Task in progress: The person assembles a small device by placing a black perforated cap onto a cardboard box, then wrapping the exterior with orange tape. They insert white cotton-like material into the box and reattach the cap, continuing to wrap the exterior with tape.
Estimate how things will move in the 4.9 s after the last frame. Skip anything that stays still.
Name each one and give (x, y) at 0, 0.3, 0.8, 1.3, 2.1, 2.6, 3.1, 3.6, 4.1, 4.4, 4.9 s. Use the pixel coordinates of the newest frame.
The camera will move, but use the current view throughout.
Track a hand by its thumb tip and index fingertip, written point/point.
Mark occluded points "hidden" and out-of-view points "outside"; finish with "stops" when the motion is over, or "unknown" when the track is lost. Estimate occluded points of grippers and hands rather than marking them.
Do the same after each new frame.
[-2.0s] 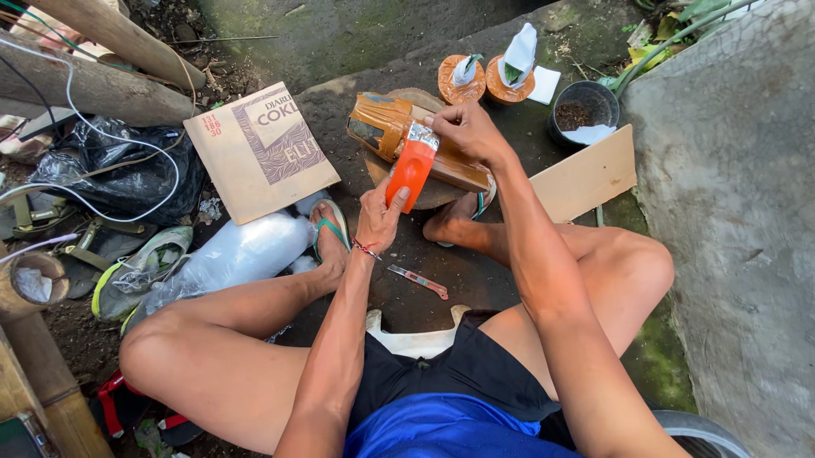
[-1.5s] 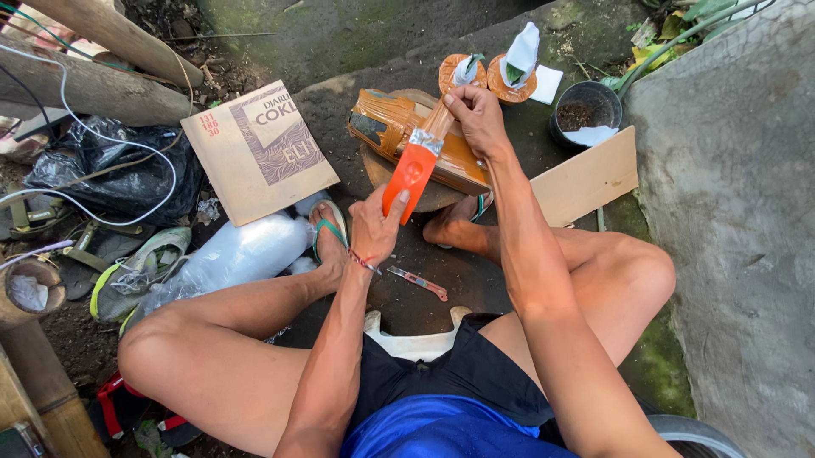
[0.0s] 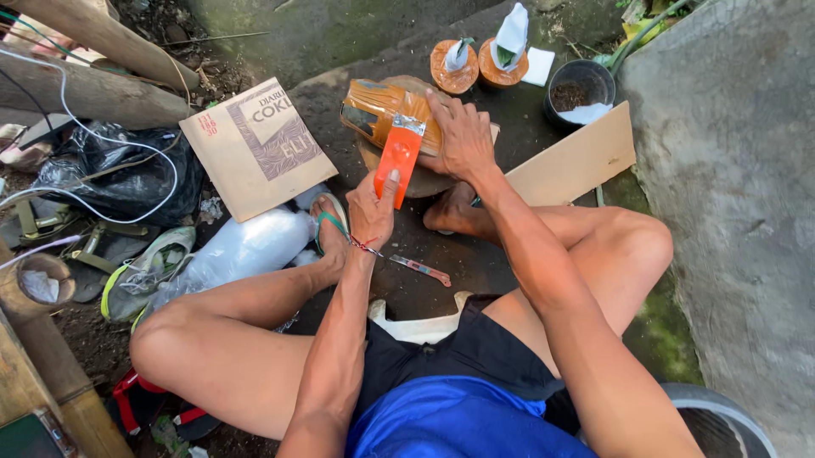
orange tape dispenser: (400, 155) (390, 183) (412, 92) (430, 84) (407, 156) (431, 98) (403, 180) (411, 122) (444, 96) stops
taped cardboard box with a plant pot in one end: (414, 125) (412, 129) (415, 101) (427, 119) (423, 147) (429, 129) (426, 133) (428, 130) stops
left hand: (394, 173)/(391, 182) (385, 197)/(382, 207) (412, 96)/(398, 117) (432, 82)/(410, 101) (404, 164)/(395, 179) (431, 94)/(409, 116) (401, 189)/(391, 201) (410, 123)/(393, 141) (447, 84)/(417, 92) (451, 76)/(418, 87) (453, 83)/(421, 90)
right hand: (419, 162)/(431, 93) (419, 164)/(426, 98) (420, 150)/(439, 84) (432, 135)/(447, 98) (436, 153)/(428, 120) (419, 159)/(451, 102) (430, 169)/(447, 104) (431, 161)/(441, 94) (413, 147)/(458, 107) (425, 135)/(458, 112) (420, 158)/(465, 107)

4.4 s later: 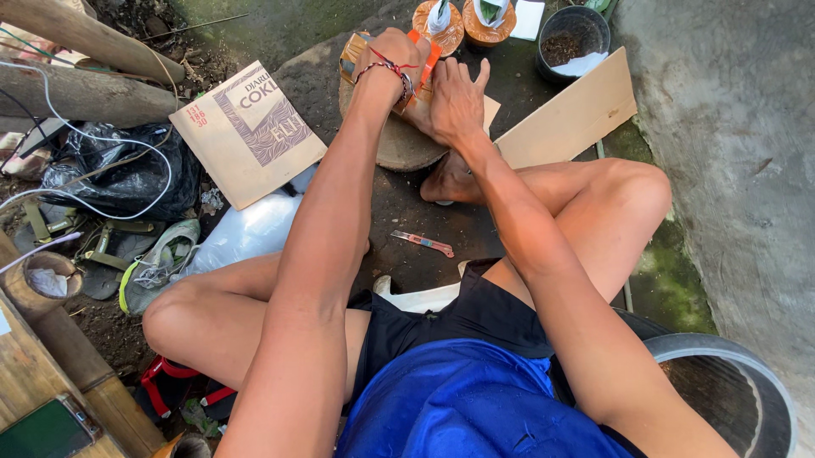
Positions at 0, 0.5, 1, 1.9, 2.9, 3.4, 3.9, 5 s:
orange tape dispenser: (424, 56) (418, 60) (378, 147) (391, 118) (384, 124) (412, 65) (376, 138) (386, 142)
taped cardboard box with a plant pot in one end: (418, 92) (414, 97) (408, 90) (419, 80) (419, 76) (423, 96) (414, 113) (420, 85)
left hand: (425, 34)/(394, 51) (428, 42)/(397, 54) (377, 156)/(368, 168) (388, 124)/(374, 138) (381, 126)/(372, 142) (409, 59)/(388, 83) (373, 150)/(368, 164) (385, 138)/(370, 158)
right hand: (407, 102)/(438, 74) (404, 126)/(444, 67) (409, 123)/(434, 75) (419, 117)/(433, 47) (415, 112)/(427, 48) (419, 128)/(432, 51) (418, 128)/(424, 76) (420, 126)/(426, 55)

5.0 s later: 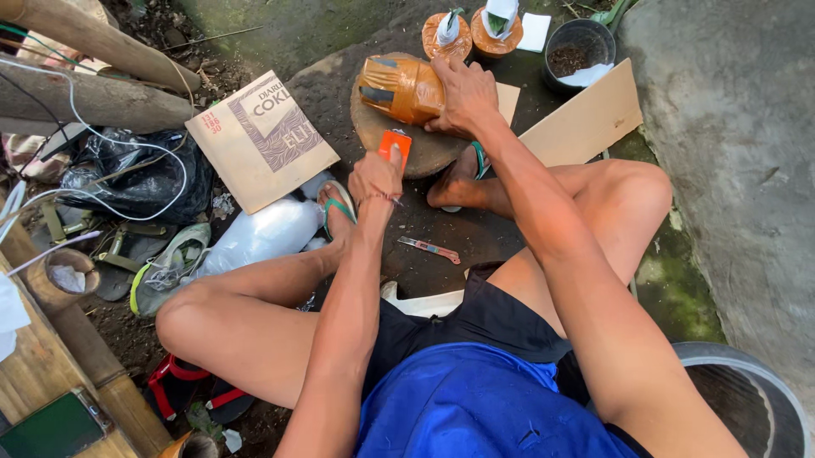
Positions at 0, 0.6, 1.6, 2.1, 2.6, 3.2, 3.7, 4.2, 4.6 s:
orange tape dispenser: (395, 149) (377, 127) (380, 135) stops
taped cardboard box with a plant pot in one end: (430, 93) (462, 143) (483, 312) (458, 272) (458, 210) (450, 96) (452, 103) stops
wad of white cotton: (315, 186) (315, 186) (315, 186) (315, 186) (315, 186) (315, 186) (315, 186) (315, 176) (287, 264)
left hand: (395, 143)/(380, 164) (433, 145)/(401, 118) (486, 260)/(436, 196) (397, 224)/(442, 235) (414, 173)/(451, 168) (412, 183)/(395, 151) (305, 206)/(305, 204) (316, 181)/(309, 189) (245, 246)/(234, 242)
right hand: (430, 132)/(436, 65) (453, 165)/(486, 108) (492, 203)/(461, 177) (463, 207)/(430, 203) (485, 217)/(477, 167) (459, 139)/(460, 109) (457, 177)/(481, 130) (470, 215)/(479, 178) (477, 207)/(482, 178)

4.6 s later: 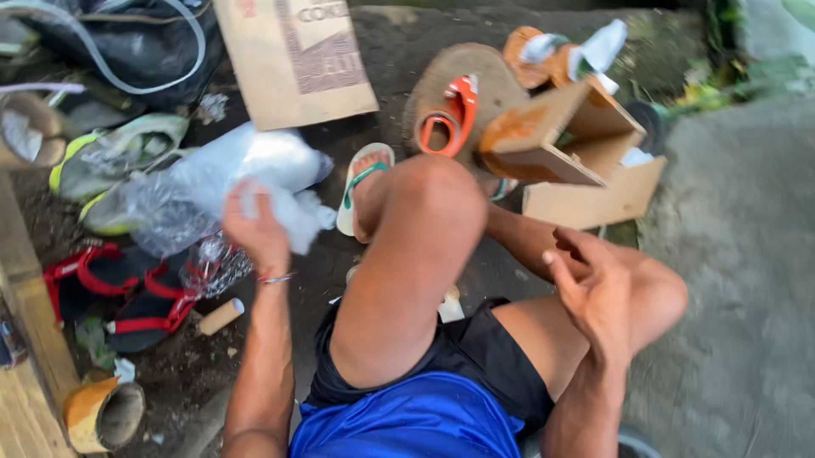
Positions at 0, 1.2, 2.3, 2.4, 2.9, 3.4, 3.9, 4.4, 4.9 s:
taped cardboard box with a plant pot in one end: (563, 136) (563, 136) (563, 136) (563, 136) (563, 136) (563, 136) (563, 136) (587, 137) (596, 131)
wad of white cotton: (290, 216) (589, 14) (612, 26) (605, 38) (530, 22) (554, 90) (626, 61) (592, 94) (565, 120)
left hand: (263, 182)/(250, 172) outside (679, 10)/outside (685, 24)/outside outside (612, 72)/(606, 47) outside (580, 142)/(587, 127) (598, 123)/(625, 82)
right hand: (548, 256)/(563, 229) (653, 98)/(670, 70) (672, 54)/(698, 6) (674, 36)/outside (631, 117)/(644, 98) (583, 153)/(567, 144) (685, 54)/(698, 17) (652, 140)/(649, 111) (601, 157)/(607, 161)

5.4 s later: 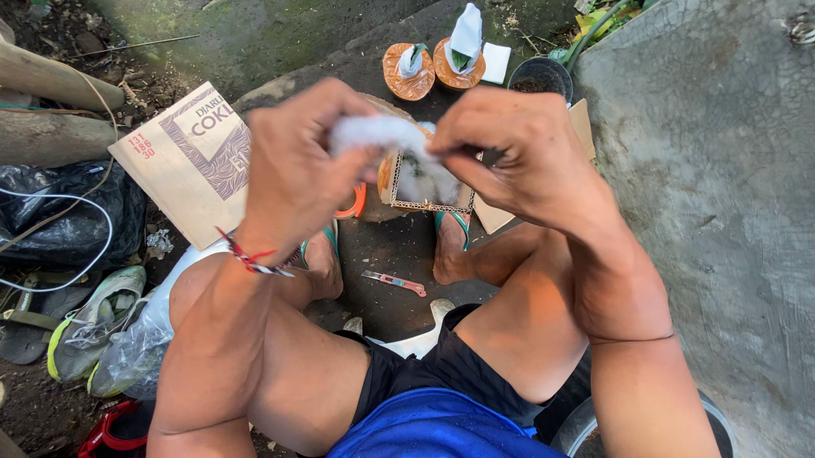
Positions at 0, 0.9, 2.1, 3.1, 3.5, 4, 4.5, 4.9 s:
taped cardboard box with a plant pot in one end: (430, 176) (430, 176) (421, 162) (421, 153) (402, 165) (397, 175) (374, 186) (394, 212)
wad of white cotton: (376, 135) (375, 149) (382, 156) (398, 200) (396, 247) (410, 244) (409, 254) (409, 260)
left hand: (368, 127)/(366, 116) (362, 147)/(374, 131) (373, 138)/(376, 119) (383, 191)/(391, 160) (371, 243)/(385, 225) (376, 245)/(380, 235) (389, 247)/(389, 248) (428, 298)/(422, 305)
right hand: (443, 164)/(433, 146) (430, 195)/(421, 173) (465, 224)/(467, 193) (438, 194)/(428, 167) (458, 255)/(455, 185) (423, 304)/(461, 242) (405, 215)/(394, 205) (413, 244)/(408, 228)

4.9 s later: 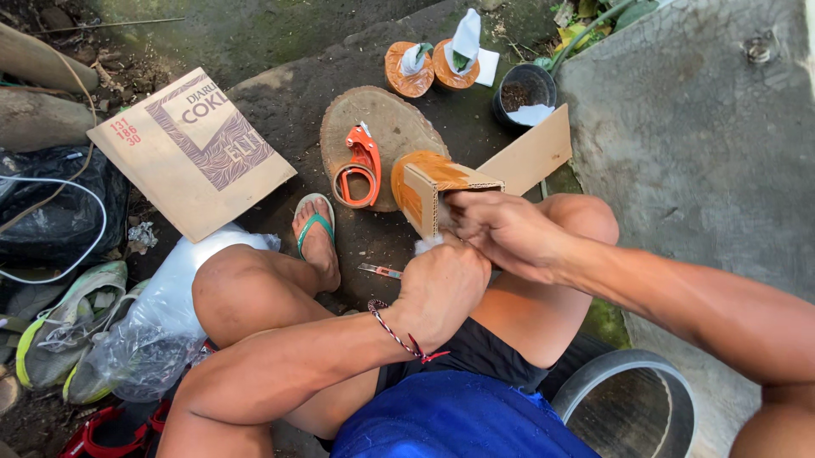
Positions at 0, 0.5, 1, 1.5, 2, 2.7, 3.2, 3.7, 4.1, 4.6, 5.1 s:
taped cardboard box with a plant pot in one end: (441, 193) (447, 195) (441, 187) (463, 162) (484, 152) (492, 140) (488, 125) (469, 168) (477, 180) (463, 160) (437, 195)
wad of white cotton: (429, 246) (445, 247) (455, 246) (368, 181) (278, 169) hidden hidden (302, 122) (302, 122) (302, 122) hidden
small taped black pot with paper-wrapped plant: (410, 69) (410, 69) (410, 69) (410, 69) (410, 69) (410, 69) (406, 46) (335, 3) (332, 289) (364, 298) (385, 241)
left hand: (463, 276)/(457, 283) (479, 284)/(472, 282) (457, 266)/(454, 263) (383, 187)/(387, 166) (308, 157)/(290, 138) (403, 87)/(411, 13) (425, 61)/(417, 22) outside (292, 302)/(380, 236) (411, 400)/(342, 289) (452, 333)/(377, 243)
right hand: (460, 223)/(456, 208) (411, 226)/(448, 250) (409, 225)/(448, 225) (506, 158)/(495, 131) (521, 135)/(504, 116) (513, 160)/(500, 120) (508, 150)/(496, 108) (507, 151)/(492, 127) (496, 187)/(501, 150) (443, 262)/(443, 198) (417, 267)/(431, 233)

